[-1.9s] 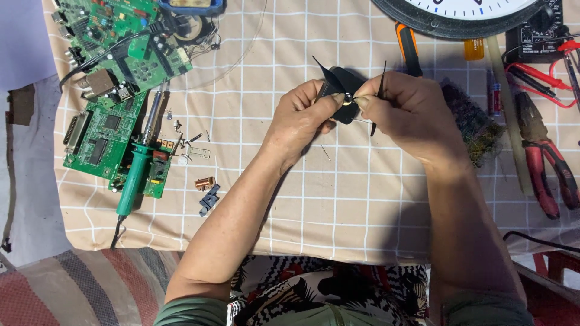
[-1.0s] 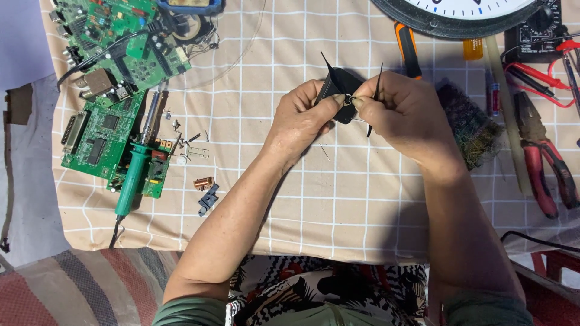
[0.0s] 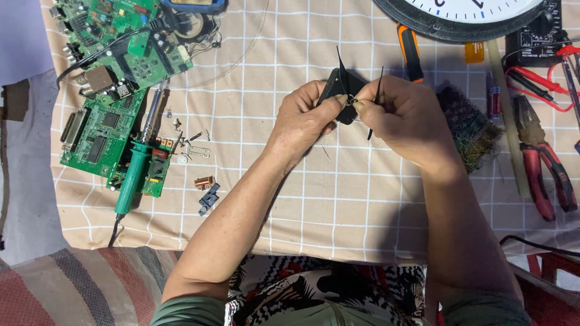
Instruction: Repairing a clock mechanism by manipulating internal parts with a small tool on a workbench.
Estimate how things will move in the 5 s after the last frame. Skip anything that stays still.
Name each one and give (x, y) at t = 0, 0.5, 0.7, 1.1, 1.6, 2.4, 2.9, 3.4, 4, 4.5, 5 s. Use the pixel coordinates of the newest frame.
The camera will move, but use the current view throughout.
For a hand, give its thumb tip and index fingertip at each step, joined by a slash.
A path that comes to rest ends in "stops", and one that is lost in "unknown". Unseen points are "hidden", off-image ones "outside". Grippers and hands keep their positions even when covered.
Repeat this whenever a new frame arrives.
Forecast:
black square clock mechanism: (344, 95) (344, 95) (343, 95) (344, 95) (344, 95) (344, 95) (344, 96) (342, 91) (325, 75) (317, 68) (317, 69)
long black minute hand: (377, 100) (377, 100) (377, 100) (376, 101) (378, 101) (377, 102) (376, 102) (391, 103) hidden hidden hidden
left hand: (344, 97)/(338, 104) (345, 96)/(338, 104) (344, 97)/(339, 103) (344, 96)/(339, 102) (345, 97)/(337, 104) (346, 96)/(341, 103) (348, 95)/(341, 103) (340, 88)/(333, 102) (317, 70)/(316, 82) (309, 63)/(310, 78) (309, 66)/(311, 79)
right hand: (366, 107)/(366, 117) (364, 106)/(365, 116) (363, 107)/(366, 116) (362, 104)/(365, 118) (362, 104)/(365, 115) (362, 104)/(367, 117) (361, 105)/(366, 116) (374, 91)/(374, 92) (392, 101)/(394, 103) (381, 129)/(382, 135) (383, 127)/(385, 130)

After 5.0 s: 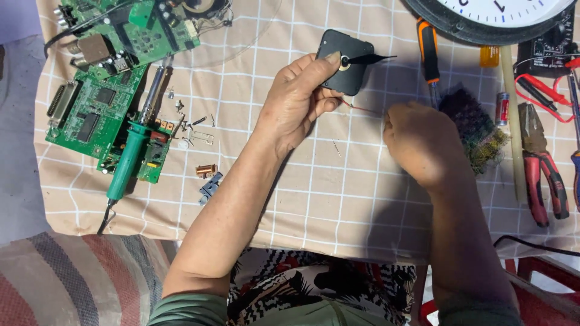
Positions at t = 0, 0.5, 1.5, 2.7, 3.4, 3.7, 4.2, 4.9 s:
black square clock mechanism: (343, 62) (346, 65) (369, 89) (374, 98) (369, 94) (350, 68) (331, 52) (324, 51)
long black minute hand: hidden hidden (424, 103) (409, 99) (414, 100) (443, 85) (421, 125) (367, 161)
small metal ring nut: hidden hidden (393, 99) (376, 102) (354, 120) (343, 129) stops
left hand: (336, 58)/(336, 72) (340, 59)/(336, 75) (364, 85)/(359, 95) (373, 97)/(371, 105) (371, 92)/(364, 101) (346, 66)/(341, 80) (325, 47)/(323, 59) (318, 44)/(312, 55)
right hand: (395, 127)/(396, 131) (398, 122)/(394, 123) (409, 96)/(404, 97) (395, 104)/(389, 110) (401, 97)/(396, 93) (429, 72)/(419, 86) (397, 133)/(393, 127) (377, 168)/(374, 169)

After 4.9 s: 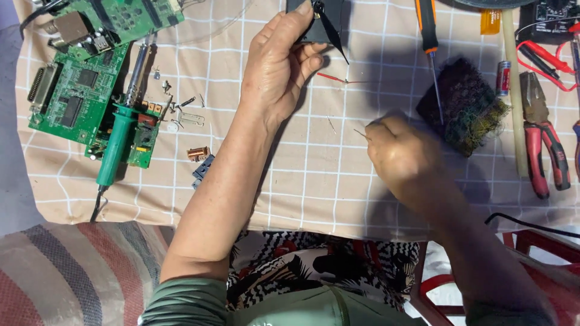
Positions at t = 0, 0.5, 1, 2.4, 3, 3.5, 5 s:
black square clock mechanism: (315, 15) (310, 13) (311, 9) (339, 28) (351, 43) (346, 37) (352, 51)
long black minute hand: (364, 135) hidden hidden hidden (437, 33) (406, 62) (413, 62)
thin red second hand: (357, 81) (357, 81) (345, 81) (388, 36) (386, 50) stops
left hand: (310, 7)/(303, 21) (305, 3)/(305, 17) (306, 4)/(302, 17) (331, 28)/(332, 37) (342, 41)/(343, 50) (342, 36)/(342, 44) (347, 53)/(347, 56)
right hand: (375, 142)/(372, 143) (381, 133)/(378, 129) (353, 101)/(344, 109) (389, 55)/(386, 52) (409, 30)/(400, 43) (365, 66)/(371, 59) (378, 64)/(375, 53)

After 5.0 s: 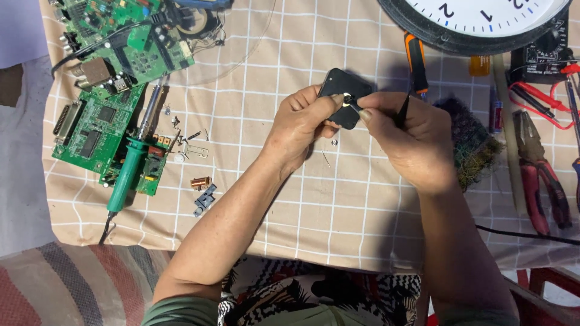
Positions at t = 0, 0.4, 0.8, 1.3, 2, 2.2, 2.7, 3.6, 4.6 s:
black square clock mechanism: (346, 99) (348, 103) (345, 106) (345, 104) (341, 93) (348, 102) (357, 114) (294, 60) (299, 62)
long black minute hand: (402, 111) (400, 113) (395, 113) (397, 109) (455, 92) (447, 84) (411, 98) (366, 128) hidden
left hand: (341, 100)/(342, 102) (348, 105)/(347, 107) (343, 107)/(344, 110) (342, 106)/(344, 109) (333, 90)/(324, 101) (341, 98)/(337, 109) (353, 109)/(350, 118) (284, 57)/(292, 62) (290, 57)/(299, 63)
right hand: (370, 112)/(367, 102) (365, 113)/(363, 104) (362, 112)/(358, 107) (361, 113)/(358, 106) (474, 58)/(433, 76) (439, 73)/(432, 81) (400, 92)/(387, 97) (368, 119)/(378, 113) (344, 148)/(340, 145)

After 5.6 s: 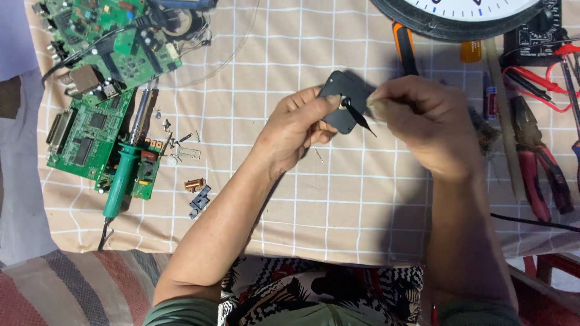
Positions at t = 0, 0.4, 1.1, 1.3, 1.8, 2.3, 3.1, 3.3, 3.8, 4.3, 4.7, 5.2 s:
small metal ring nut: (370, 101) (362, 108) (350, 105) (348, 106) (346, 106) (349, 107) (351, 105) (350, 104) (350, 105) (348, 107) stops
left hand: (337, 99)/(339, 107) (345, 107)/(345, 115) (342, 103)/(339, 112) (342, 102)/(337, 112) (339, 101)/(334, 109) (345, 104)/(337, 111) (344, 105)/(337, 113) (343, 103)/(337, 112) (345, 103)/(338, 110) (345, 105)/(334, 116) stops
right hand: (377, 107)/(373, 103) (373, 107)/(369, 116) (371, 101)/(360, 98) (373, 105)/(357, 98) (362, 107)/(355, 100) (361, 113)/(360, 103) (361, 111)/(363, 98) (364, 111)/(362, 102) (364, 112)/(361, 102) (362, 112)/(357, 101) stops

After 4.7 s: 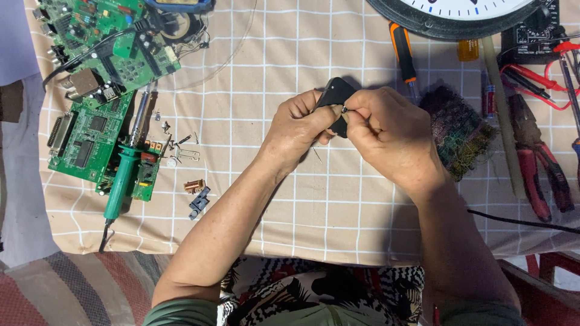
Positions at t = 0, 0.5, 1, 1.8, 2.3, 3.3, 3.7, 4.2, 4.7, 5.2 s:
black square clock mechanism: (338, 107) (337, 107) (339, 106) (337, 108) (339, 106) (323, 86) (290, 66) (301, 71) stops
left hand: (339, 110)/(332, 119) (338, 110)/(330, 120) (338, 112)/(331, 119) (339, 114)/(340, 115) (337, 108)/(337, 114) (316, 91)/(311, 99) (285, 67)/(284, 74) (294, 70)/(293, 84) (294, 67)/(290, 81) (291, 70)/(291, 76)
right hand: (358, 113)/(353, 104) (357, 114)/(352, 105) (356, 115)/(350, 104) (351, 116)/(350, 110) (350, 115)/(349, 108) (372, 88)/(377, 79) (354, 106)/(356, 115) (373, 79)/(370, 84) (478, 64)/(491, 70) (470, 163)/(465, 157)

